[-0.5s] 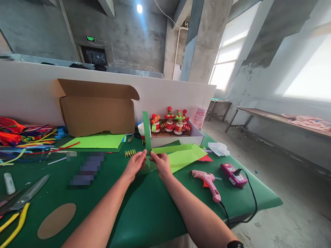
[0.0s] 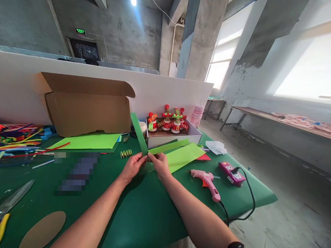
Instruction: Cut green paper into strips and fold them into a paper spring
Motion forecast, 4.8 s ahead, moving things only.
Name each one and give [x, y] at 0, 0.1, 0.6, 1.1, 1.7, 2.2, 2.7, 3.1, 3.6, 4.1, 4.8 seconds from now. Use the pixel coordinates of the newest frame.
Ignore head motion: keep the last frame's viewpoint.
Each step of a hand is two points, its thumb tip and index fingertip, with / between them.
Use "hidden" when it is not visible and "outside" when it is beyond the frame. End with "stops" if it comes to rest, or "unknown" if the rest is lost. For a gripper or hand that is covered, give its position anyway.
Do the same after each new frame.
joined dark and light green paper strips: [146, 152] [147, 152] [152, 150] [147, 152] [143, 153] [135, 152] [143, 153] [143, 153] stops
left hand: [150, 155]/[147, 162] [151, 155]/[147, 162] [146, 157]/[139, 164] [146, 153]/[144, 154] [147, 154]/[140, 158] [140, 152]/[132, 155] [145, 154]/[139, 156] [146, 154]/[140, 156] [145, 155]/[141, 156] [144, 156]/[142, 154] [146, 159]/[146, 155]
right hand: [147, 152]/[147, 157] [147, 152]/[147, 156] [152, 148]/[154, 153] [147, 151]/[150, 157] [153, 148]/[155, 155] [182, 137]/[177, 139] [146, 153]/[149, 158] [146, 154]/[148, 158] [146, 153]/[145, 156] stops

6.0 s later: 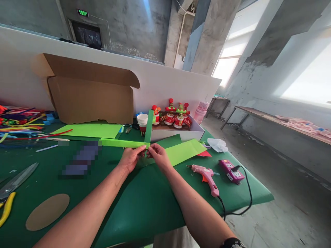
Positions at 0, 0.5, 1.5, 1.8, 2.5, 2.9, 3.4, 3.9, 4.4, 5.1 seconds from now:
left hand: [148, 145]/[145, 146] [149, 146]/[146, 147] [150, 146]/[145, 146] [149, 145]/[147, 146] [155, 152]/[150, 153] [155, 151]/[151, 154] [149, 150]/[142, 157] [145, 148]/[139, 155] [151, 148]/[149, 153] [152, 150]/[148, 155]
right hand: [146, 146]/[148, 150] [145, 147]/[150, 151] [151, 143]/[150, 148] [149, 145]/[151, 148] [148, 147]/[152, 152] [150, 145]/[156, 152] [162, 137]/[161, 142] [180, 132]/[173, 137] [149, 143]/[155, 150] [150, 143]/[155, 151]

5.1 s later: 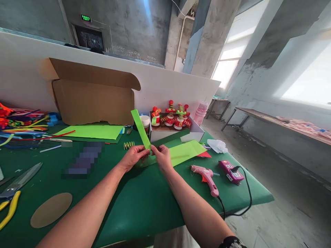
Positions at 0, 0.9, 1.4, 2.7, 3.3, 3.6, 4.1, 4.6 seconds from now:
left hand: [152, 150]/[148, 155] [150, 146]/[148, 147] [151, 148]/[148, 149] [150, 150]/[149, 150] [150, 148]/[148, 150] [151, 148]/[146, 153] [150, 146]/[146, 150] [147, 144]/[144, 147]

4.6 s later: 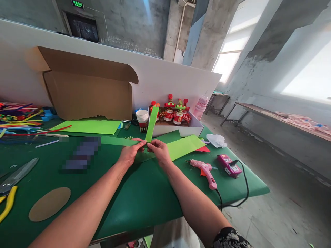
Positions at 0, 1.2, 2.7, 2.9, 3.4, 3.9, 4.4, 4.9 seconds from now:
left hand: [146, 139]/[143, 141] [148, 139]/[143, 151] [150, 140]/[144, 149] [147, 140]/[142, 147] [149, 142]/[146, 148] [148, 142]/[144, 148] [150, 142]/[146, 147] [151, 142]/[147, 147]

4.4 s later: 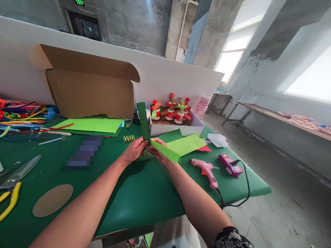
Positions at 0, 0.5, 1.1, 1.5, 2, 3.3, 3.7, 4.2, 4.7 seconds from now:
left hand: [152, 141]/[148, 146] [153, 140]/[149, 145] [152, 143]/[151, 145] [150, 144]/[147, 146] [153, 144]/[150, 147] [151, 140]/[145, 146] [150, 138]/[145, 142] [147, 135]/[145, 142] [150, 139]/[147, 142]

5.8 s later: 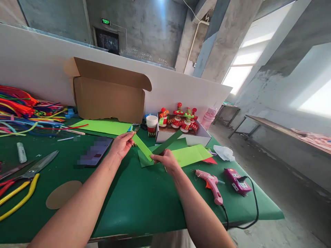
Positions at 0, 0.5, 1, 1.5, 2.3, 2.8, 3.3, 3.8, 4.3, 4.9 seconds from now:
joined dark and light green paper strips: [151, 156] [154, 147] [149, 156] [154, 153] [155, 146] [153, 146] [156, 147] [155, 147] [160, 146] [156, 146]
left hand: [136, 132]/[133, 133] [155, 146]/[153, 145] [144, 136]/[142, 138] [132, 130]/[130, 135] [158, 147]/[152, 149] [157, 148]/[151, 150] [159, 148]/[154, 150] [158, 149]/[154, 151] [162, 153]/[158, 153] [157, 145]/[153, 159]
right hand: [149, 156]/[154, 158] [152, 149]/[154, 153] [147, 156]/[153, 159] [153, 151]/[155, 154] [155, 146]/[157, 152] [155, 150]/[155, 149] [159, 142]/[158, 145] [156, 144]/[157, 147] [161, 143]/[162, 147] [158, 143]/[158, 147]

